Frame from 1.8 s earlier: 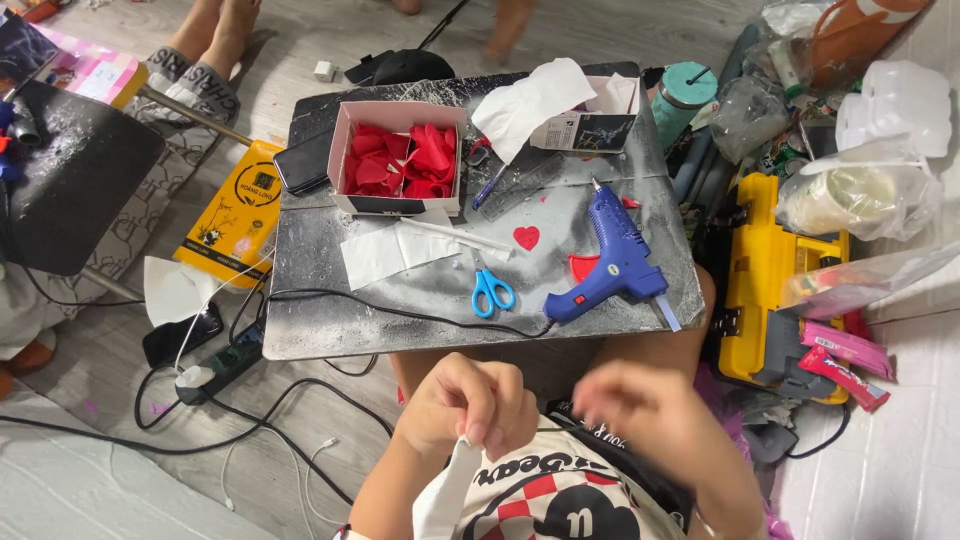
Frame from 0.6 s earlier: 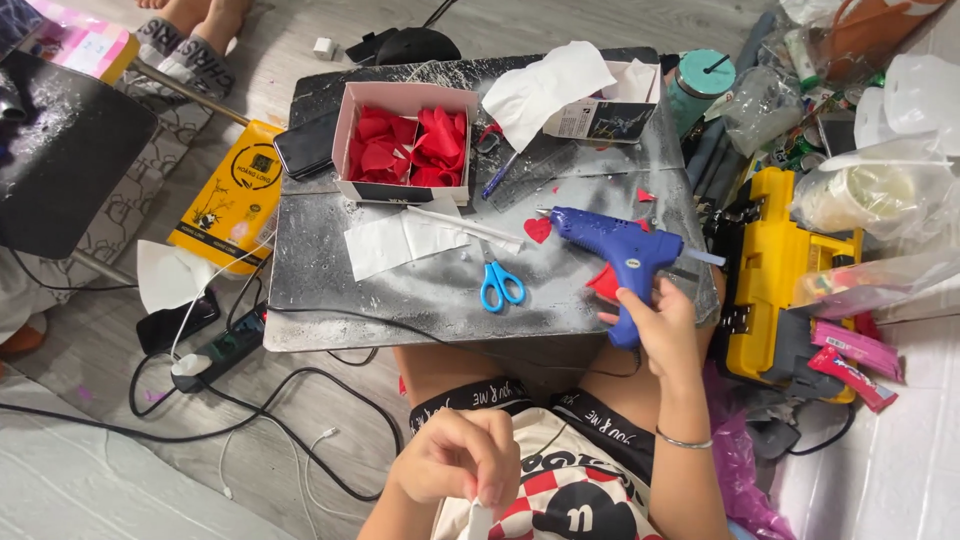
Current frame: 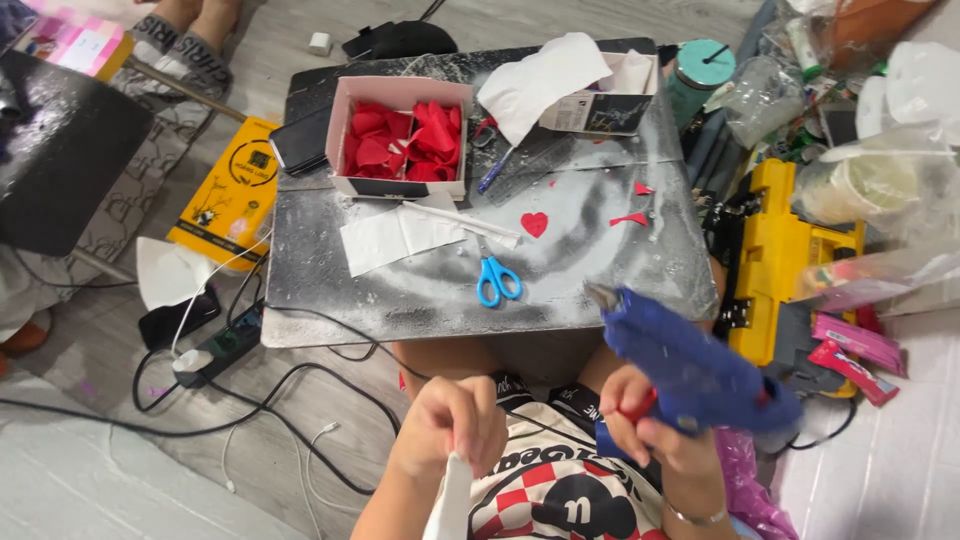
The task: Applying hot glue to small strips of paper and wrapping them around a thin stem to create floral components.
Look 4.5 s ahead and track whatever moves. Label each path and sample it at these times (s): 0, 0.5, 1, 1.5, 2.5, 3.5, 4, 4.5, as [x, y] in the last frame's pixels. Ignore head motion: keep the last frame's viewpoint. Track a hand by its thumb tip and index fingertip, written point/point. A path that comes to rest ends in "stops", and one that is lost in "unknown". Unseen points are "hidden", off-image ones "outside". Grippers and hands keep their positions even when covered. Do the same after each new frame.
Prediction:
blue hot glue gun: [690, 370] [554, 491] [540, 491] [649, 405] [657, 345] [737, 372] [688, 331] [662, 318]
white paper strip on a thin stem: [450, 499] [439, 487] [429, 501] [399, 480] stops
left hand: [454, 439]/[460, 448] [454, 416]/[458, 421] [459, 437]/[464, 443] [430, 406]/[430, 406] [405, 416]/[409, 424] [412, 416]/[416, 422] [418, 423]/[420, 424] [415, 425]/[417, 426]
right hand: [641, 433]/[628, 401] [590, 504]/[589, 483] [603, 511]/[574, 501] [647, 456]/[626, 441] [670, 355]/[639, 349] [712, 385]/[706, 361] [655, 365]/[659, 354] [638, 353]/[684, 335]

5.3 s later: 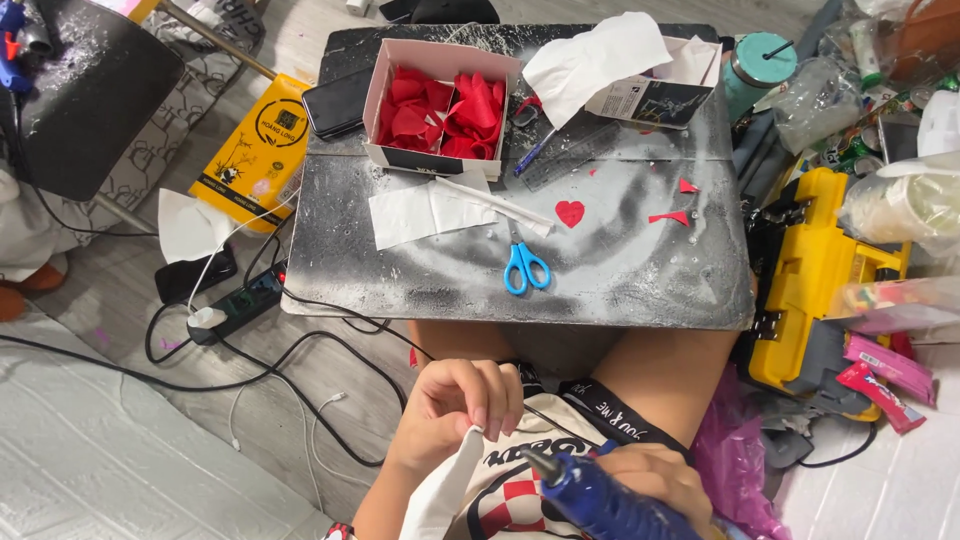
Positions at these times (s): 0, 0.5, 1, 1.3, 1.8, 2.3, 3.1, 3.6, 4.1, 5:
blue hot glue gun: [612, 505] [577, 497] [572, 501] [569, 499] [569, 502] [570, 504] [569, 501] [568, 504] [569, 503] [679, 197]
white paper strip on a thin stem: [442, 488] [443, 485] [447, 490] [447, 489] [452, 492] [455, 490] [449, 491] [451, 493] [455, 492] [422, 510]
left hand: [474, 421]/[473, 424] [473, 422]/[472, 421] [476, 427]/[474, 423] [476, 427]/[474, 423] [480, 434]/[477, 427] [476, 433]/[474, 428] [478, 432]/[472, 428] [477, 436]/[475, 432] [477, 436]/[475, 432] [435, 434]/[442, 424]
right hand: [588, 523]/[601, 488] [588, 514]/[578, 484] [591, 515]/[572, 490] [564, 515]/[564, 486] [563, 512]/[565, 496] [563, 504]/[567, 500] [542, 507]/[552, 499] [552, 498]/[567, 507] [551, 496]/[571, 508] [642, 229]/[632, 204]

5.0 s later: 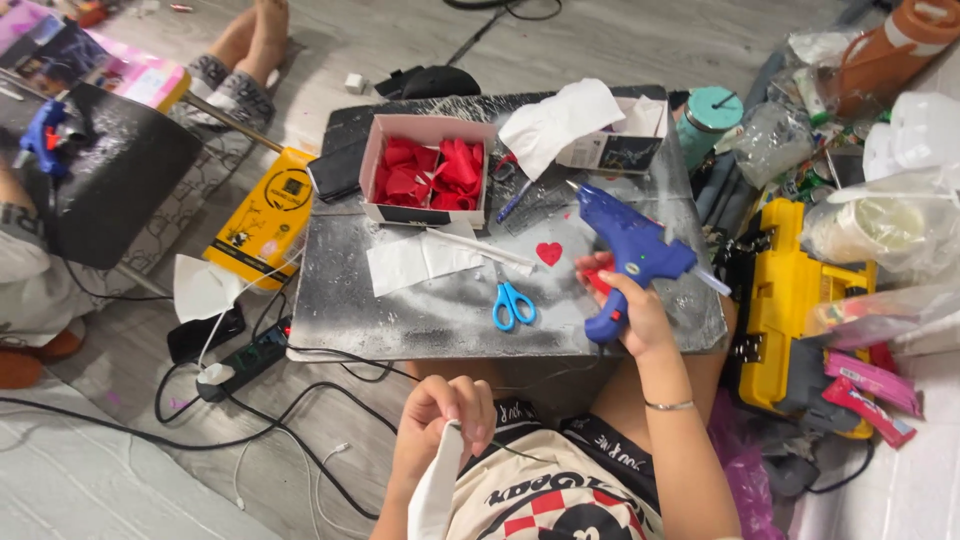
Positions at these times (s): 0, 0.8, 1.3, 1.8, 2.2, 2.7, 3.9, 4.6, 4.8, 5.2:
blue hot glue gun: [633, 252] [632, 290] [632, 291] [643, 297] [640, 303] [623, 296] [615, 300] stops
white paper strip on a thin stem: [435, 486] [449, 503] [445, 507] [447, 509] [451, 509] [449, 511] [496, 509] [492, 513] [490, 513] [502, 511]
left hand: [445, 421]/[450, 418] [475, 432]/[476, 432] [467, 438]/[468, 435] [464, 437]/[472, 436] [468, 442]/[475, 437] [470, 441]/[471, 438] [455, 437]/[459, 430] [455, 449]/[459, 438] [452, 448]/[456, 440] [476, 452]/[479, 445]
right hand: [607, 277]/[598, 259] [615, 308]/[605, 317] [613, 313]/[613, 326] [619, 322]/[623, 342] [615, 328]/[621, 351] [608, 323]/[596, 307] [600, 325]/[586, 311] stops

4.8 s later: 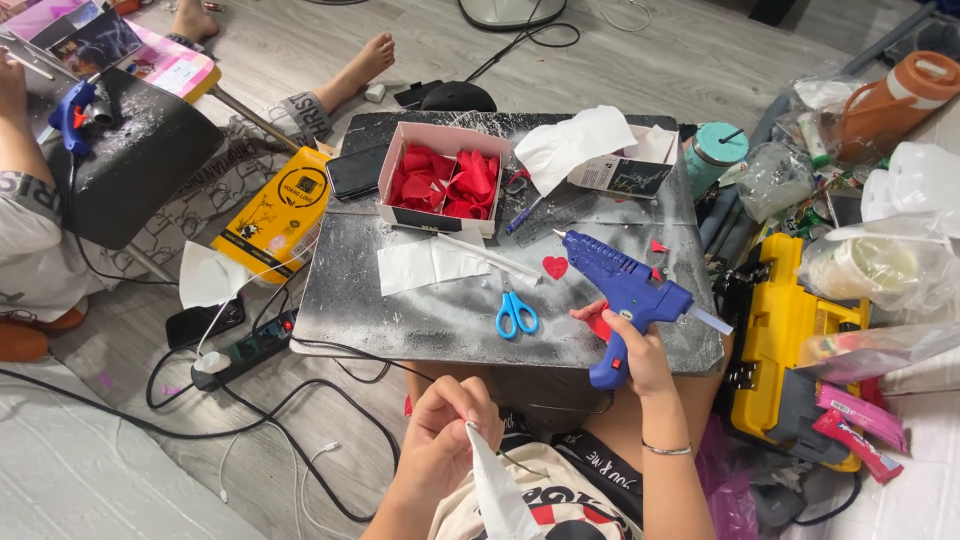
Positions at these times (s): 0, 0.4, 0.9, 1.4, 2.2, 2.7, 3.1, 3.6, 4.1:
white paper strip on a thin stem: [499, 489] [511, 487] [483, 484] [489, 487] [491, 485] [490, 484] [487, 481] [478, 472] [477, 467]
left hand: [463, 424]/[466, 418] [487, 430]/[489, 423] [456, 422]/[460, 416] [468, 427]/[471, 421] [470, 429]/[473, 425] [472, 430]/[475, 427] [472, 427]/[475, 427] [470, 435]/[477, 434] [465, 436]/[474, 438]

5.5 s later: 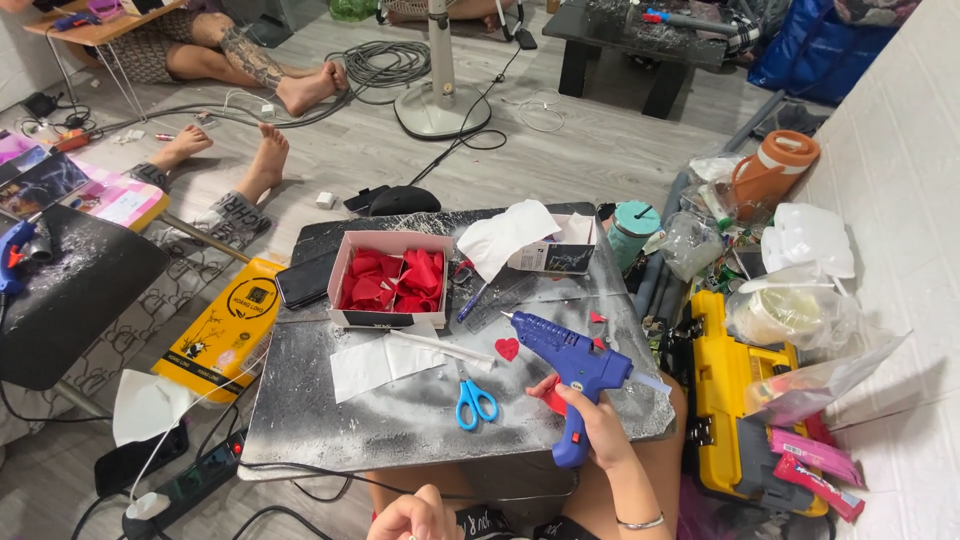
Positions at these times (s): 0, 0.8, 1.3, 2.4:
blue hot glue gun: [573, 363] [570, 362] [558, 357] [543, 391]
left hand: [419, 529]/[422, 531] [413, 527]/[422, 528] [421, 522]/[431, 526] outside
right hand: [563, 388]/[545, 381] [559, 387]/[545, 374] [553, 377]/[540, 371] outside

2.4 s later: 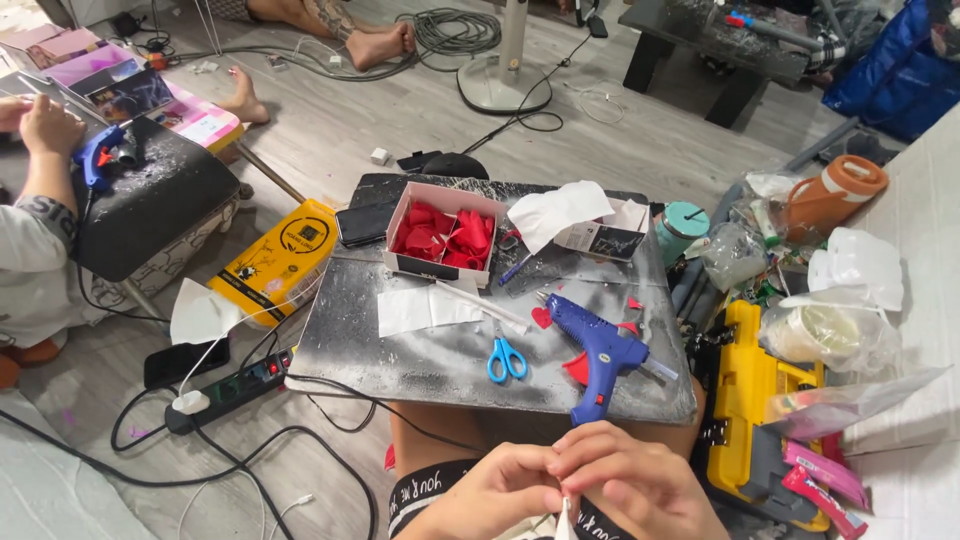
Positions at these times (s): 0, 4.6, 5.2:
white paper strip on a thin stem: [564, 519] [591, 161] [647, 216]
right hand: [603, 490]/[570, 494] [618, 123]/[613, 122] [740, 156]/[731, 141]

